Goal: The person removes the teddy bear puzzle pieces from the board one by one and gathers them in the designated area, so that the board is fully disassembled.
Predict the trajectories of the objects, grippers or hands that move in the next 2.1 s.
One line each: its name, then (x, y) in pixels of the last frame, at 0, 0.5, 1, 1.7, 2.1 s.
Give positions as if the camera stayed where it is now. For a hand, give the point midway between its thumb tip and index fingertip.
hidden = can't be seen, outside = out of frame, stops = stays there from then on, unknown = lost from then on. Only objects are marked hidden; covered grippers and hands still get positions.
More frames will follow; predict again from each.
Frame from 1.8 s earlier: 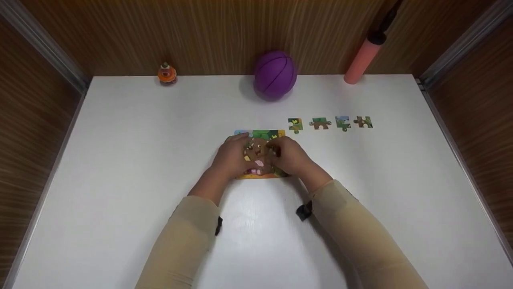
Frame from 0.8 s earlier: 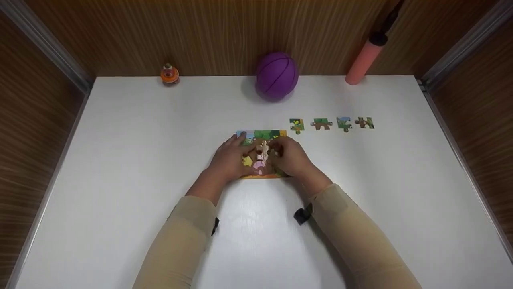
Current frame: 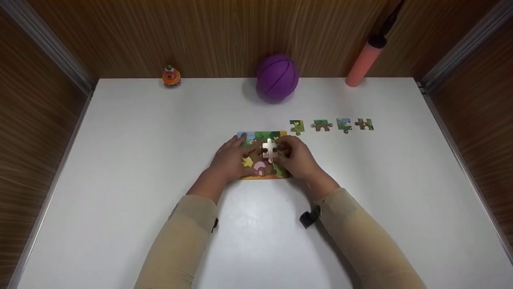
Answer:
brown bear-face puzzle piece: (269, 149) (294, 149) (300, 149) stops
right hand: (280, 148) (302, 146) (309, 147) (309, 148) unknown

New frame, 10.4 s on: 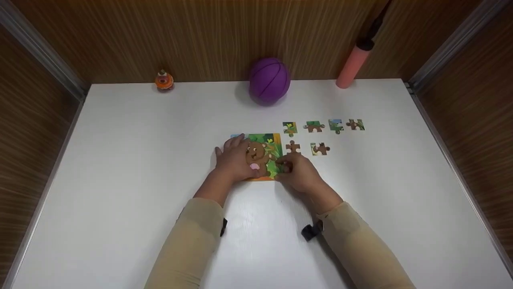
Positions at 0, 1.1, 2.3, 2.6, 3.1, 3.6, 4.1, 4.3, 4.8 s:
green leafy corner puzzle piece: (274, 168) (274, 167) (280, 166) (299, 163) (333, 153) (343, 148) stops
right hand: (281, 168) (282, 168) (292, 164) (308, 161) (341, 153) (351, 148) (351, 146) (351, 146) (340, 143)

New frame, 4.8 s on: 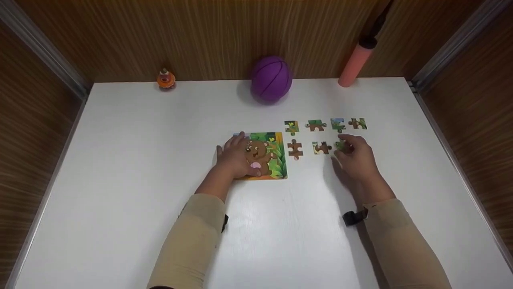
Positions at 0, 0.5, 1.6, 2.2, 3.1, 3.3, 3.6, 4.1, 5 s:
right hand: (342, 142) (320, 146) (272, 166) stops

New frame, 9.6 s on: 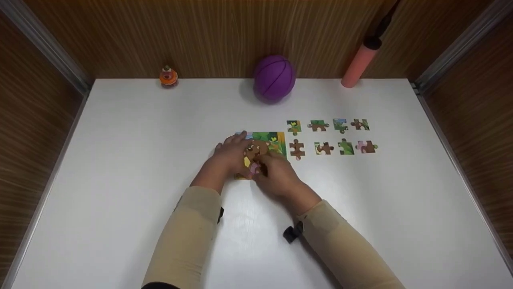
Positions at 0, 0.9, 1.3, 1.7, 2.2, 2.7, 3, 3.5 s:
yellow star and paw corner puzzle piece: (248, 165) (248, 165) (247, 164) (247, 164) (250, 166) (273, 170) (288, 173) hidden
right hand: (260, 165) (258, 164) (257, 164) (258, 165) (264, 164) (283, 170) (298, 173) unknown

